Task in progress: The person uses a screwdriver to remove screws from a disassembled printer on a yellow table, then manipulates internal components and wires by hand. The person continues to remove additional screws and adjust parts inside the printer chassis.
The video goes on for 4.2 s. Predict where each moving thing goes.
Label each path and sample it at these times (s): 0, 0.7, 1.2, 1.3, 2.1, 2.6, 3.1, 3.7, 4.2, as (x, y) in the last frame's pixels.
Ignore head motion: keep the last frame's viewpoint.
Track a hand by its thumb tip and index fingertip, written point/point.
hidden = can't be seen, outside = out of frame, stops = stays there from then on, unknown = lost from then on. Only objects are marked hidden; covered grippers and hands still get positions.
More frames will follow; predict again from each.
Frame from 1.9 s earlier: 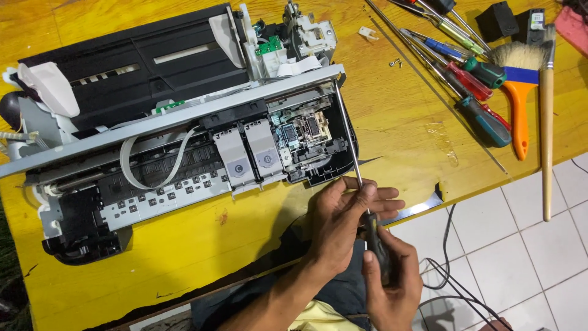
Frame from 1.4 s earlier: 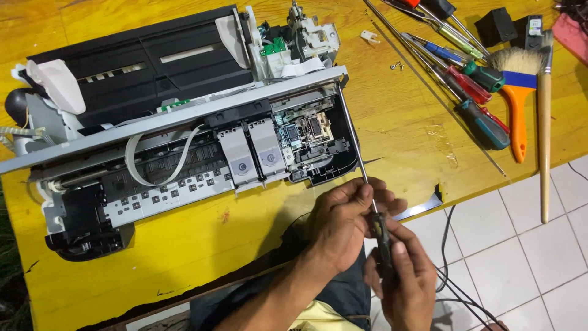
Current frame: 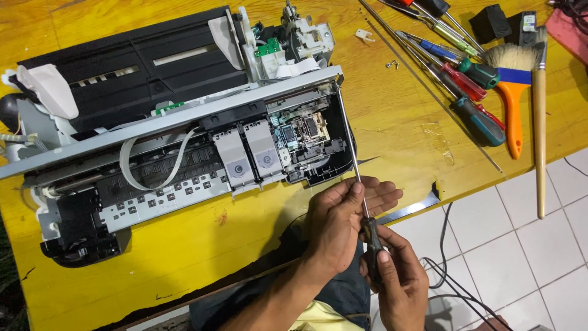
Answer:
long black-handled screwdriver: (362, 198) (406, 228) (432, 225) (442, 216) (520, 170) (445, 115) (379, 139) (387, 124) (387, 124)
small silver screw: (334, 84) (391, 133) hidden hidden hidden (383, 59) stops
left hand: (364, 185)/(378, 187) (381, 137)/(406, 139) (405, 74)/(409, 67) (385, 45)/(390, 73) (372, 40)/(372, 60) (424, 150)/(427, 114) (422, 165)/(422, 169) (418, 166)/(417, 169) (417, 171)/(415, 173)
right hand: (382, 252)/(377, 228) (428, 286)/(424, 265) (450, 282)/(444, 257) (455, 276)/(451, 251) (484, 239)/(470, 197) (445, 167)/(492, 142) (413, 171)/(417, 149) (383, 56)/(388, 70) (446, 119)/(475, 88)

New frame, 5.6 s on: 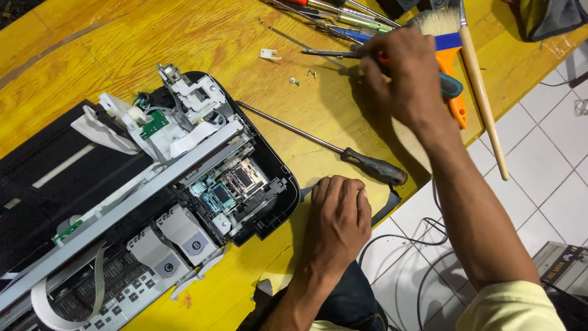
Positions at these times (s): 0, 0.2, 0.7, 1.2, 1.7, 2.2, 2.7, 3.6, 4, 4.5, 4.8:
left hand: (359, 191)/(362, 193) (359, 191)/(362, 193) (359, 192)/(361, 193) (359, 193)/(360, 195) (359, 192)/(359, 194) (359, 193)/(358, 194) (360, 192)/(361, 190) (361, 195)/(361, 193) (359, 199)/(346, 223) (333, 309)/(293, 323) (198, 316)/(174, 307)
right hand: (368, 60)/(365, 55) (395, 20)/(398, 10) (340, 55)/(349, 55) (334, 53)/(347, 55) (314, 73)/(319, 66) (312, 73)/(307, 68) (338, 98)/(328, 84) (350, 107)/(345, 92) (366, 137)/(382, 143) (377, 227)/(382, 217) (293, 225)/(294, 215)

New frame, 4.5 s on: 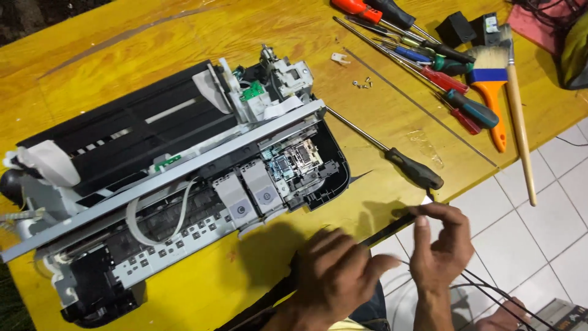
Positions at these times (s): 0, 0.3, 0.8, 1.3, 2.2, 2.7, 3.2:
left hand: (399, 259)/(353, 272) (279, 246)/(265, 232) (290, 191)/(280, 168) (299, 149)/(281, 120) (289, 120)/(290, 100) (289, 119)/(286, 105) (307, 120)/(296, 121)
right hand: (424, 216)/(430, 208) (357, 196)/(359, 187) (331, 164)/(340, 151) (326, 123)/(331, 115) (310, 132)/(316, 111) (311, 130)/(317, 109) (315, 133)/(318, 111)

